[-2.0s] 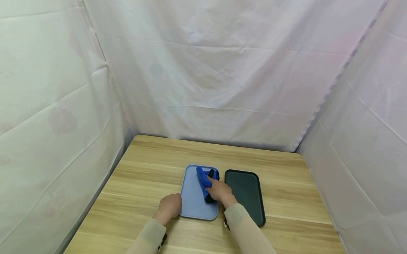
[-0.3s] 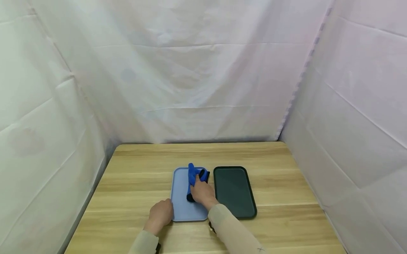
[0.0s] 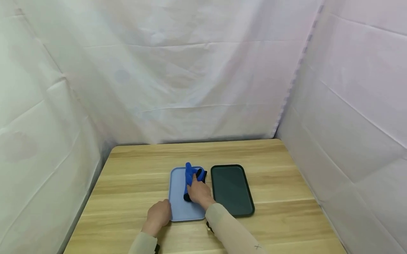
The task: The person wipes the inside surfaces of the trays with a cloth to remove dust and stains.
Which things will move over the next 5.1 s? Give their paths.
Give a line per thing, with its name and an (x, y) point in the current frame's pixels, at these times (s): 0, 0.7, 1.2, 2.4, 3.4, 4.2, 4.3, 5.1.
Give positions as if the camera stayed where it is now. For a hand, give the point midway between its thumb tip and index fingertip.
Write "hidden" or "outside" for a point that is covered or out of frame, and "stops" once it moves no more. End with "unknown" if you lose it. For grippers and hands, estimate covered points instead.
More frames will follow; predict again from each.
blue and black cloth: (193, 181) (194, 181) (192, 180) (182, 184) (178, 194) (179, 196) (180, 196) (188, 195)
right hand: (190, 181) (190, 181) (188, 181) (178, 186) (175, 197) (176, 200) (177, 200) (185, 199)

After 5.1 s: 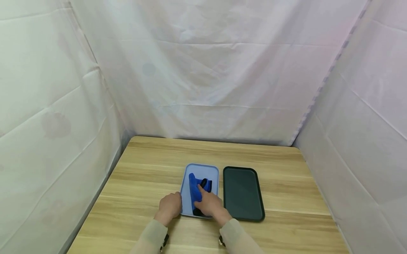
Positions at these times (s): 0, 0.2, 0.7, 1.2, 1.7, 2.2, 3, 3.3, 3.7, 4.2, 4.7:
blue and black cloth: (198, 192) (200, 192) (204, 193) (205, 192) (205, 187) (205, 183) (205, 179) (205, 178) (203, 183) (214, 188) (231, 191)
left hand: (177, 204) (177, 205) (177, 204) (177, 202) (177, 204) (177, 204) (177, 204) (177, 204) (177, 202) (177, 199) (200, 204)
right hand: (195, 195) (197, 195) (202, 196) (204, 195) (204, 190) (204, 185) (203, 181) (204, 181) (202, 183) (213, 189) (234, 192)

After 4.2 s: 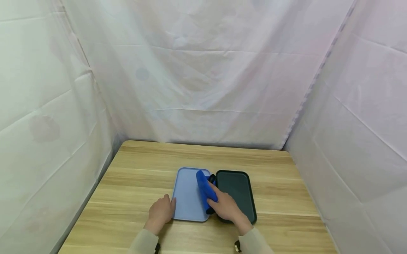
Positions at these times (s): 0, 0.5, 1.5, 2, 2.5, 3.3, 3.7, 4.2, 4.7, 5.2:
blue and black cloth: (207, 190) (223, 194) (241, 191) (239, 191) (237, 188) (235, 185) (233, 183) (228, 182) stops
left hand: (170, 203) (193, 207) (218, 212) stops
right hand: (207, 192) (227, 194) (246, 191) (241, 191) (241, 186) (238, 184) (234, 182) (229, 182) stops

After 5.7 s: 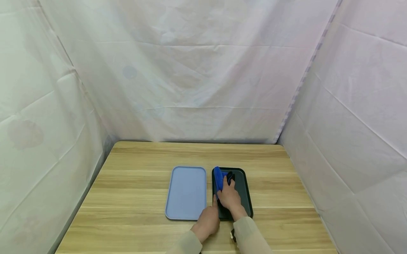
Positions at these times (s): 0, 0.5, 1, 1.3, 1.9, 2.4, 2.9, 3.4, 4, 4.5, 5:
blue and black cloth: (222, 182) (222, 186) (222, 190) (222, 191) (223, 195) (227, 196) (232, 196) (235, 196) (236, 195) (236, 192) (235, 188)
right hand: (222, 184) (222, 188) (222, 192) (223, 194) (226, 196) (231, 197) (236, 197) (240, 198) (241, 197) unknown

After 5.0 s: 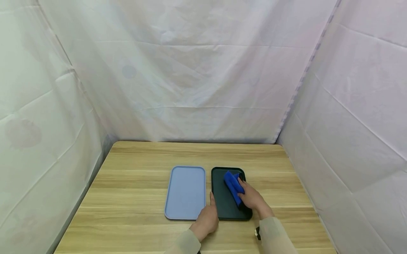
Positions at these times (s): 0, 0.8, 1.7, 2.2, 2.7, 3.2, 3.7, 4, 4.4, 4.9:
blue and black cloth: (235, 188) (234, 182) (231, 180) (227, 179) (223, 179) (221, 179) (221, 179) (221, 181) (221, 185) (221, 188)
right hand: (239, 187) (238, 182) (234, 180) (230, 179) (225, 179) (222, 179) (223, 181) (224, 182) (224, 187) (224, 190)

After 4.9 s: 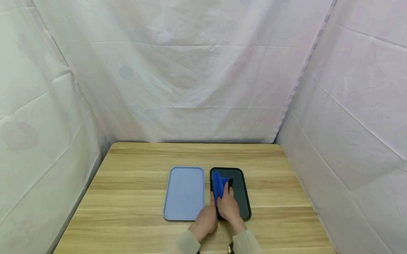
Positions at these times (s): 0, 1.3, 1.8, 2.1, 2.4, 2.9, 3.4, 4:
blue and black cloth: (220, 188) (220, 193) (222, 195) (224, 196) (226, 196) (231, 197) (234, 196) hidden

